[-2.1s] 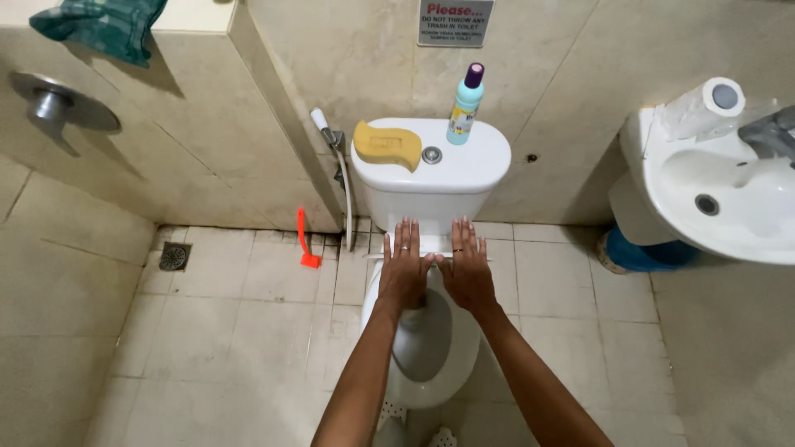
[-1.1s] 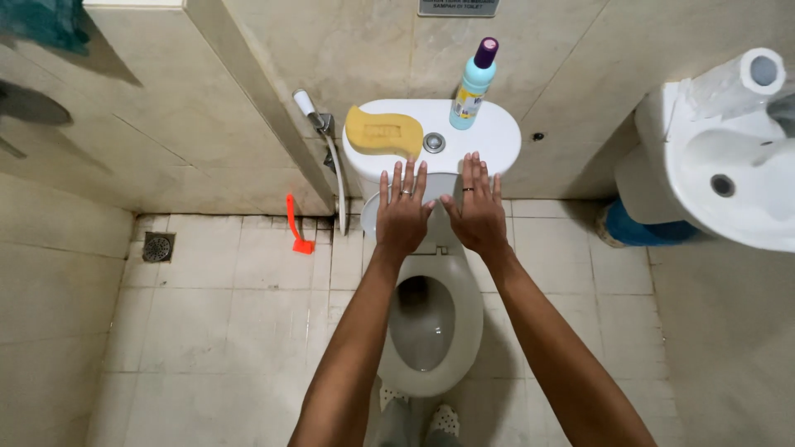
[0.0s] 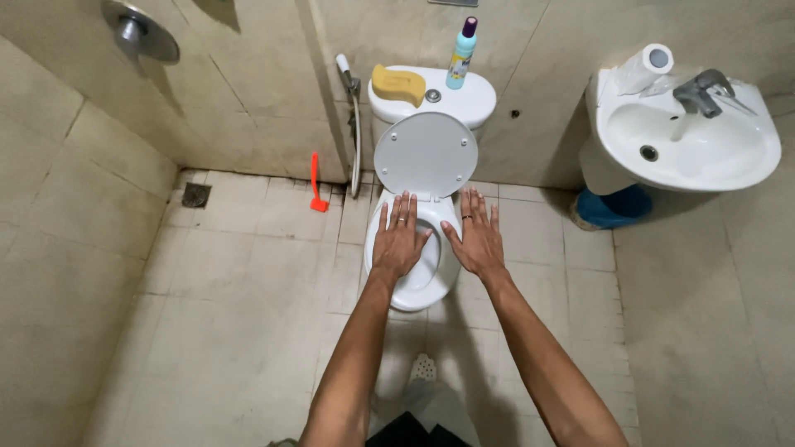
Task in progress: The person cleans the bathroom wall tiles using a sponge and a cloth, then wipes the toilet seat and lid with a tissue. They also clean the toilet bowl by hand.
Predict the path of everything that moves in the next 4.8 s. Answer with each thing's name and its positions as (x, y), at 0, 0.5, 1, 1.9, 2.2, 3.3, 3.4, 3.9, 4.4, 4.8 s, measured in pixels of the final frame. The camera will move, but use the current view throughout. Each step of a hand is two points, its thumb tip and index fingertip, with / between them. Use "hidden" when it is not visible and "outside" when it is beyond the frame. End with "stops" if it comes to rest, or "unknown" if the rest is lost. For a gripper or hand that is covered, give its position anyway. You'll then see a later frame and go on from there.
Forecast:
left hand: (430, 232)/(411, 197) (405, 269)/(389, 235) (396, 290)/(382, 254) (372, 291)/(359, 256) (331, 259)/(315, 228) (303, 144)/(286, 118) (293, 135)/(275, 111) (204, 73)/(183, 48) outside outside
right hand: (442, 223)/(467, 188) (424, 268)/(449, 234) (408, 286)/(433, 253) (384, 289)/(410, 255) (345, 261)/(367, 223) (314, 135)/(331, 104) (303, 127)/(319, 95) (218, 69)/(232, 36) outside outside

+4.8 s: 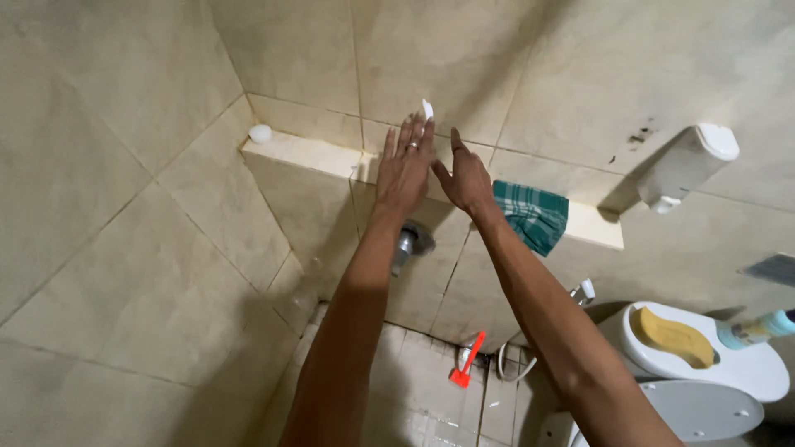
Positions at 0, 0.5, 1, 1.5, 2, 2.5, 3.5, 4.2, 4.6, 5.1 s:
clear spray bottle with white nozzle: (427, 119) (421, 111) (417, 141) (472, 197) (577, 328) outside outside outside outside outside
left hand: (417, 166)/(427, 119) (411, 152)/(425, 106) (399, 164)/(414, 118) (454, 222)/(471, 174) (556, 357)/(583, 315) outside outside outside outside outside
right hand: (434, 164)/(460, 129) (410, 133)/(418, 105) (404, 144)/(416, 114) (466, 201)/(473, 168) (571, 327)/(578, 298) outside/(670, 434) outside outside outside outside

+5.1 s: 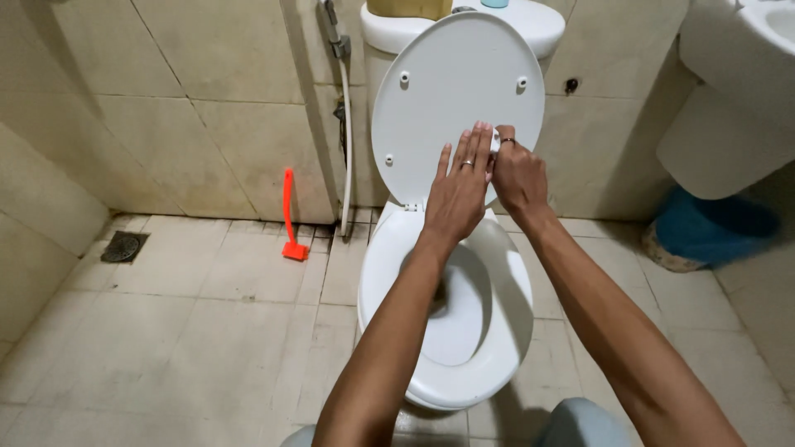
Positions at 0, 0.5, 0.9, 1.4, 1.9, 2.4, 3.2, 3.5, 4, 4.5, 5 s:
clear spray bottle with white nozzle: (509, 161) (515, 145) (515, 148) (481, 147) (460, 175) (462, 196) (479, 217) (487, 218) (508, 224) (530, 230) (546, 220)
left hand: (487, 170)/(485, 126) (479, 149)/(478, 102) (475, 148)/(472, 103) (441, 149)/(435, 106) (421, 170)/(412, 131) (411, 203)/(409, 161) (412, 234)/(417, 183) (422, 235)/(428, 185) (447, 238)/(456, 189) (474, 235)/(477, 195) (488, 227)/(496, 182)
right hand: (490, 147)/(502, 132) (487, 132)/(498, 118) (482, 130)/(495, 117) (446, 133)/(459, 122) (428, 160)/(434, 143) (422, 182)/(432, 170) (430, 202)/(443, 190) (442, 203)/(452, 193) (466, 204)/(479, 193) (484, 211)/(497, 206) (501, 196)/(516, 191)

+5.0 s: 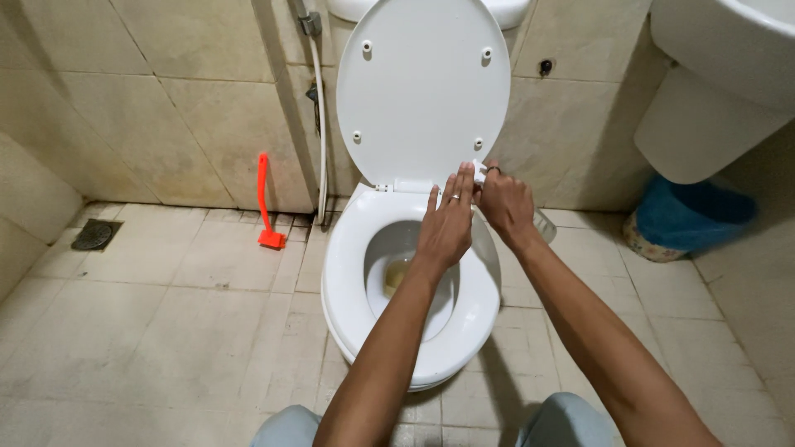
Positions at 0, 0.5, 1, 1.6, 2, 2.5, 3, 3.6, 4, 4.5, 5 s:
clear spray bottle with white nozzle: (520, 207) (517, 203) (496, 197) (471, 194) (453, 204) (451, 216) (456, 213) (466, 184) (485, 180) (509, 185) (528, 224)
left hand: (461, 212)/(468, 166) (452, 210)/(466, 161) (437, 205)/(441, 157) (414, 207)/(418, 157) (385, 220)/(393, 167) (384, 230)/(388, 181) (392, 227)/(396, 180) (405, 201)/(410, 150) (430, 196)/(431, 147) (445, 201)/(457, 146) (470, 230)/(477, 184)
right hand: (476, 183)/(491, 178) (473, 175)/(488, 163) (450, 168)/(465, 163) (428, 168)/(441, 163) (406, 182)/(418, 172) (404, 196)/(417, 185) (410, 193)/(422, 180) (421, 158)/(434, 149) (441, 155)/(455, 148) (466, 159)/(479, 149) (484, 191)/(499, 196)

